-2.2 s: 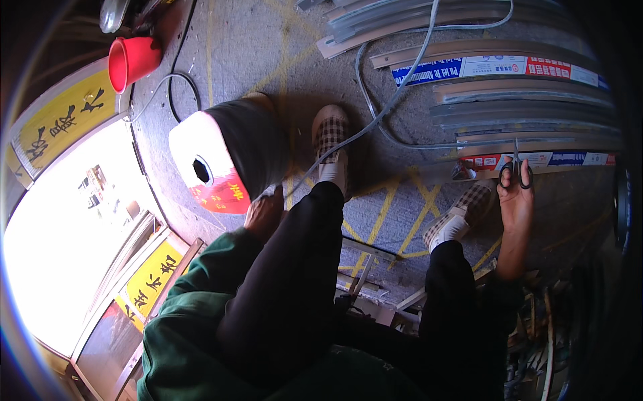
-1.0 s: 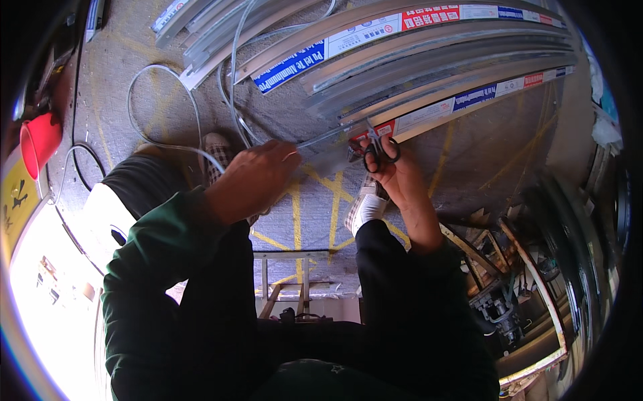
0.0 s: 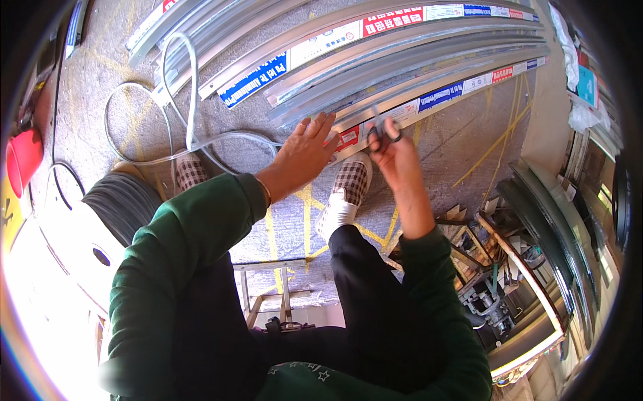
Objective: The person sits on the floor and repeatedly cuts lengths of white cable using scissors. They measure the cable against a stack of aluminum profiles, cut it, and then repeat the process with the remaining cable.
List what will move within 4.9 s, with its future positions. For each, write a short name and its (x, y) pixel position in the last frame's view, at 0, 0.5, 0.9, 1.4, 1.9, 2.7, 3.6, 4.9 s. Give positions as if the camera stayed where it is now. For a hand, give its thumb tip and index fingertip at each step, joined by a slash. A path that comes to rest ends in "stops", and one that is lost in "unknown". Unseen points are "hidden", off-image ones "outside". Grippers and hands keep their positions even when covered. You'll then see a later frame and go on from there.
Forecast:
black-handled scissors: (381, 128) (383, 129) (401, 117) (378, 134) (378, 133) (425, 100) (398, 118) (396, 113)
grey-white rubber cable: (229, 135) (230, 131) (229, 131) (232, 132) (233, 136) (217, 159) (157, 173) (150, 178)
left hand: (324, 151)/(338, 133) (324, 148)/(335, 128) (324, 149)/(335, 127) (324, 150)/(335, 129) (326, 151)/(334, 129) (320, 151)/(330, 128) (320, 151)/(333, 129) (297, 152)/(298, 141)
right hand: (392, 120)/(377, 126) (393, 120)/(379, 123) (415, 107)/(397, 111) (388, 125)/(372, 129) (390, 124)/(371, 129) (433, 90)/(424, 94) (408, 109)/(389, 113) (404, 109)/(385, 112)

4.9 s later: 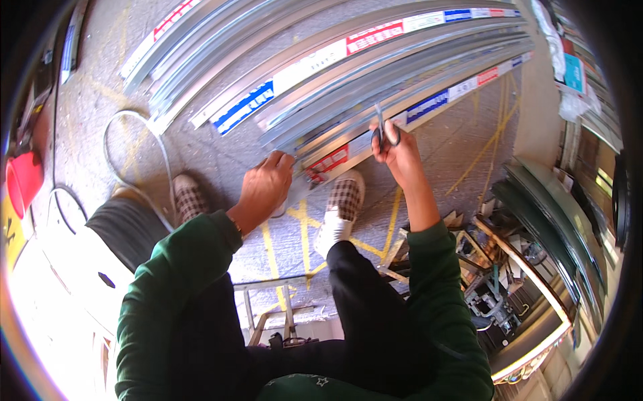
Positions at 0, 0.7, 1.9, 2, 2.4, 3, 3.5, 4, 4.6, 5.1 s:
black-handled scissors: (383, 128) (324, 177) (376, 163) (381, 172) (379, 163) (381, 156) (379, 170) (353, 173) (338, 182) (297, 191)
grey-white rubber cable: (151, 204) (156, 209) (151, 211) (150, 210) (144, 198) (144, 198) (144, 198) (154, 202) (169, 195) (208, 179)
aluminum profile with printed label: (427, 106) (427, 106) (427, 106) (427, 106) (427, 107) (421, 100) (402, 104) stops
left hand: (290, 173)/(291, 163) (304, 170)/(301, 175) (277, 166)/(277, 165) (278, 168)/(275, 167) (310, 200)/(305, 181) (289, 187)/(287, 182) (301, 175)/(290, 171) (321, 203)/(314, 195) (292, 169)/(291, 162) (183, 215)/(178, 212)
right hand: (391, 124)/(373, 128) (326, 172)/(318, 184) (381, 160)/(368, 160) (379, 164)/(375, 163) (379, 156)/(374, 155) (385, 147)/(378, 144) (372, 164)/(370, 158) (343, 182)/(345, 167) (328, 193)/(326, 178) (288, 202)/(282, 185)

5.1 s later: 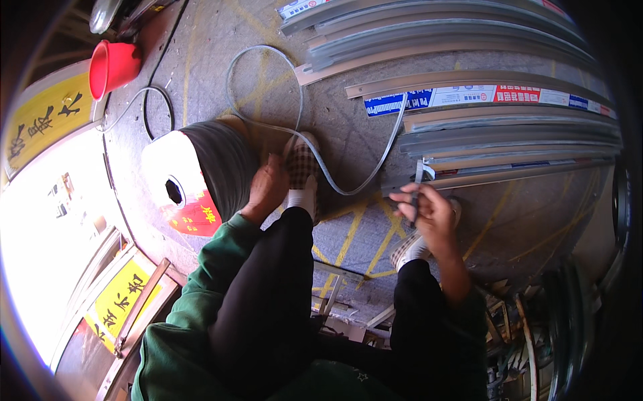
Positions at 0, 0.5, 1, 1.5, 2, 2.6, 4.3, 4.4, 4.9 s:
black-handled scissors: (416, 198) (373, 188) (527, 204) (509, 201) (526, 217) (482, 212) (449, 222) (441, 228) (433, 229)
grey-white rubber cable: (311, 147) (318, 141) (267, 128) (278, 228) (270, 196) (321, 187) (393, 216) (394, 219) (381, 215)
left hand: (284, 169)/(279, 164) (243, 259)/(238, 257) (133, 269)/(159, 256) (75, 294)/(81, 294) (167, 254)/(166, 251) (173, 221)/(163, 195) (387, 209)/(384, 212) (382, 212)/(379, 215) (362, 206)/(365, 204)
right hand: (404, 205)/(405, 188) (360, 197)/(361, 183) (515, 196)/(522, 182) (502, 192)/(506, 178) (524, 205)/(526, 195) (470, 215)/(482, 201) (437, 231)/(443, 218) (432, 233)/(437, 220) (421, 238)/(427, 225)

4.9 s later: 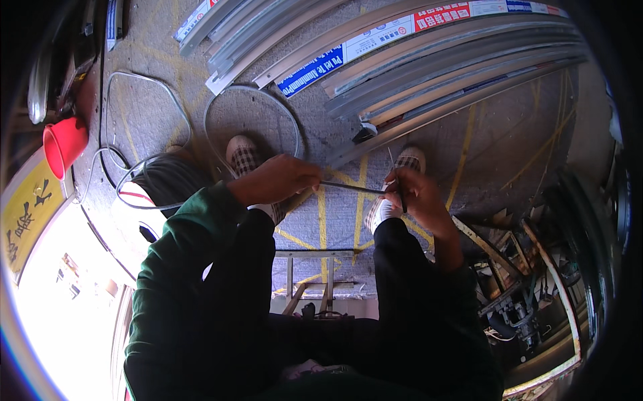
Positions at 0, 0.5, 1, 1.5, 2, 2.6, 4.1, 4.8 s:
black-handled scissors: (397, 184) (369, 181) (373, 148) (367, 133) (367, 131) (366, 132) (345, 171) (345, 170)
grey-white rubber cable: (347, 186) (298, 143) (297, 129) (295, 122) stops
plain grey aluminum profile: (460, 105) (460, 105) (457, 104) (448, 98) (445, 103) (444, 102) stops
left hand: (313, 186)/(316, 183) (346, 198)/(342, 197) (307, 176)/(310, 172) (298, 160)/(299, 159) (309, 164)/(306, 160) (309, 158)/(307, 153) (316, 159)/(313, 155) (319, 159)/(318, 157)
right hand: (387, 198)/(389, 183) (360, 193)/(361, 177) (383, 156)/(373, 137) (379, 141)/(368, 123) (376, 136)/(365, 119) (377, 136)/(365, 119) (344, 155)/(339, 176) (345, 154)/(339, 174)

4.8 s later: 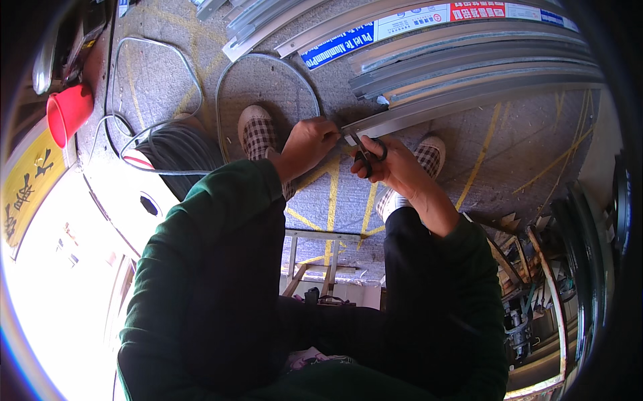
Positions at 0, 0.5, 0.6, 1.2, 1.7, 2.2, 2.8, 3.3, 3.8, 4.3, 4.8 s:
black-handled scissors: (364, 151) (361, 150) (360, 149) (457, 122) (427, 132) (391, 142) (481, 112) (490, 107) (398, 140) (427, 130) (523, 92)
grey-white rubber cable: (314, 96) (315, 95) (315, 95) (315, 96) (302, 103) (301, 101) (286, 111) (299, 151) (267, 139) (260, 134) (276, 120)
left hand: (337, 137)/(335, 135) (338, 134)/(336, 130) (339, 133)/(337, 129) (333, 142)/(327, 131) (326, 137)/(322, 134) (325, 136)/(323, 133) (312, 144)/(312, 137) (274, 159)/(272, 150) (187, 108)/(183, 108) (191, 105)/(175, 67) (260, 137)/(249, 136)
right hand: (367, 135)/(357, 155) (364, 135)/(356, 154) (363, 134)/(355, 152) (463, 105)/(451, 114) (438, 119)/(419, 131) (397, 125)/(380, 140) (491, 96)/(478, 98) (500, 91)/(485, 93) (407, 123)/(390, 140) (435, 115)/(421, 122) (528, 82)/(520, 81)

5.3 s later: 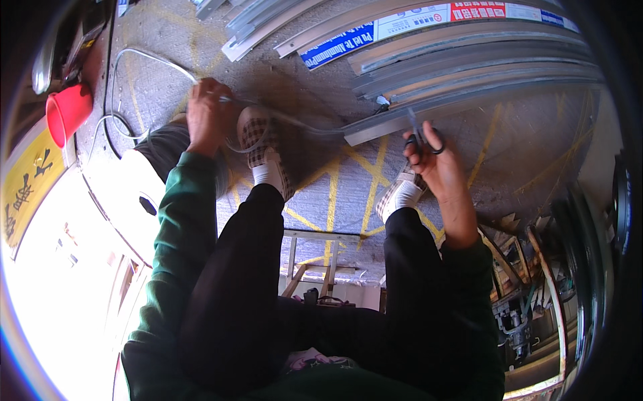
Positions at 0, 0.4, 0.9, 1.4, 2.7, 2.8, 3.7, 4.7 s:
black-handled scissors: (420, 138) (404, 139) (410, 136) (502, 101) (412, 135) (411, 136) (366, 169) (349, 157)
grey-white rubber cable: (266, 111) (246, 151) (269, 172) (275, 148) (249, 119) (250, 120) (250, 116) (239, 126)
left hand: (229, 103)/(230, 95) (136, 83)/(130, 64) (233, 135)/(247, 122) (244, 152)/(255, 133) (344, 140)/(345, 127) (344, 141)/(345, 128) (331, 136)/(328, 135) (326, 131)/(322, 131)
right hand: (431, 124)/(411, 137) (415, 124)/(396, 140) (417, 120)/(402, 131) (509, 88)/(500, 89) (417, 119)/(402, 131) (418, 121)/(402, 132) (360, 162)/(361, 179) (343, 158)/(346, 167)

